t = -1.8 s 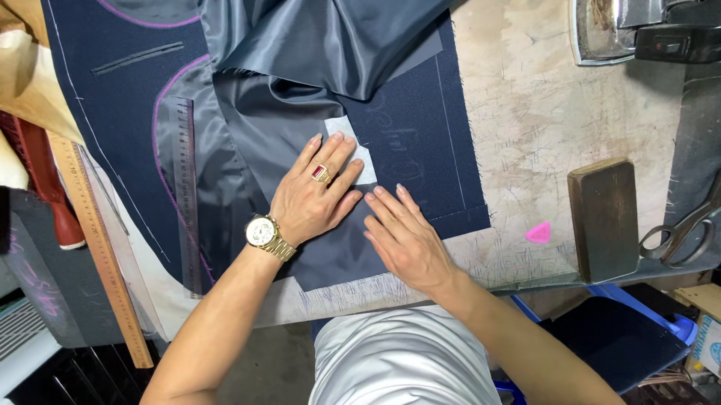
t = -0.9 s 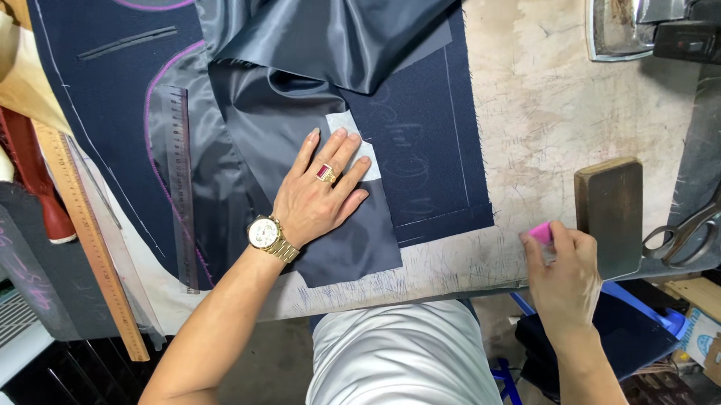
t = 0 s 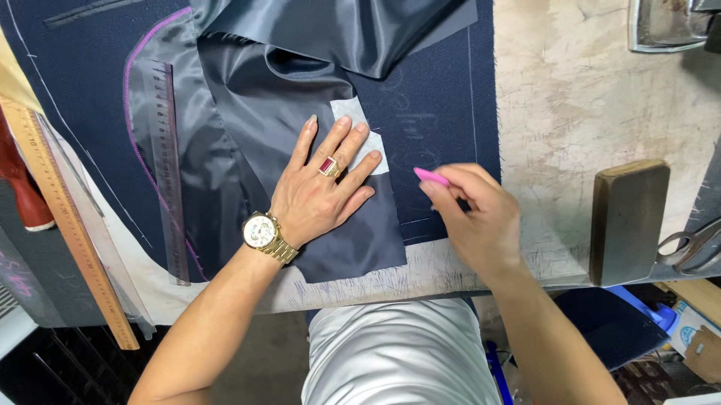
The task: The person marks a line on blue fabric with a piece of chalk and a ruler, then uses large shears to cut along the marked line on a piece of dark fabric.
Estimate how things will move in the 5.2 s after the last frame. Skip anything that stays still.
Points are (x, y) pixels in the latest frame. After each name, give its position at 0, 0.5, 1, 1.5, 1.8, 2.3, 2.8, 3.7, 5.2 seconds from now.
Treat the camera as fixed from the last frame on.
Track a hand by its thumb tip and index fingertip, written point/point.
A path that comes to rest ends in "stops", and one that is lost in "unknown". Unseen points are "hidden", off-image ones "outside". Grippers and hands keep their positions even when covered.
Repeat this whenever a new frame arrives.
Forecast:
pink tailor's chalk: (431, 177) (395, 125) (389, 121) (387, 126) (381, 128) (376, 129) (425, 161) (371, 291) (415, 268)
left hand: (377, 187)/(382, 153) (376, 186)/(383, 154) (376, 185)/(383, 153) (377, 187)/(384, 155) (376, 186)/(385, 154) (375, 185)/(385, 152) (374, 188)/(385, 156) (379, 192)/(388, 166) (380, 237)/(396, 224)
right hand: (425, 180)/(428, 170) (402, 130)/(400, 118) (398, 127)/(394, 116) (393, 131)/(391, 120) (391, 133)/(384, 122) (386, 133)/(379, 124) (433, 164)/(424, 159) (367, 280)/(374, 278) (420, 270)/(417, 259)

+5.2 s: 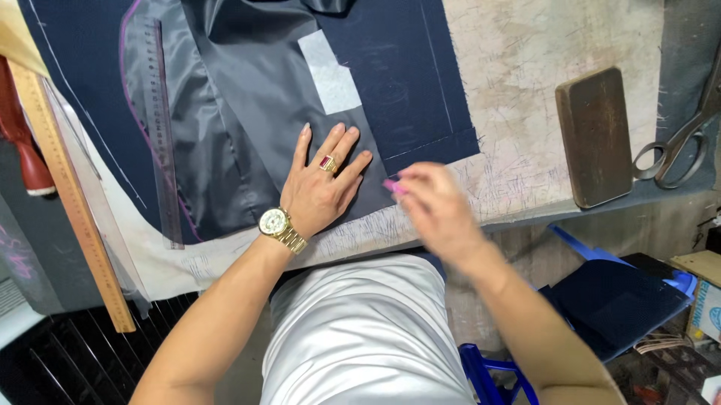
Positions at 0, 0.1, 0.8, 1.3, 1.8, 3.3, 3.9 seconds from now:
pink tailor's chalk: (394, 186) (401, 175) (389, 179) (388, 179) (485, 169) (515, 176) (515, 176)
large metal shears: (689, 135) (689, 135) (689, 135) (689, 135) (689, 135) (652, 195) (439, 262)
dark gray satin lining fabric: (276, 84) (276, 84) (276, 84) (276, 84) (276, 84) (286, 104) (300, 118)
left hand: (361, 173)/(373, 152) (362, 173)/(374, 152) (361, 174)/(374, 153) (360, 174)/(374, 153) (360, 174)/(373, 153) (376, 210)/(373, 214) (395, 218)/(382, 200)
right hand: (401, 195)/(397, 185) (408, 181)/(403, 173) (396, 178)/(389, 175) (397, 180)/(389, 179) (486, 178)/(484, 158) (626, 249)/(601, 225) (467, 307)/(442, 293)

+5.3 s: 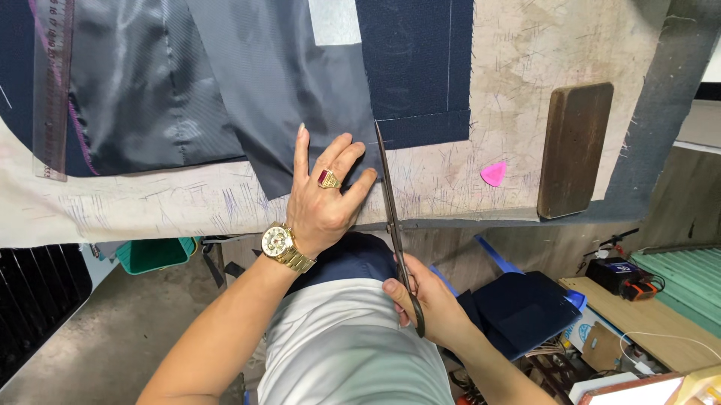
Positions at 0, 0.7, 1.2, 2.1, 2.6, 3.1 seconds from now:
large metal shears: (395, 234) (390, 206) (386, 201) (384, 183) (382, 156) (382, 153)
right hand: (384, 282)/(383, 267) (380, 258)/(380, 238) (373, 254)/(381, 233) (374, 240)/(375, 224) (370, 220)/(371, 206) (370, 215)/(371, 203)

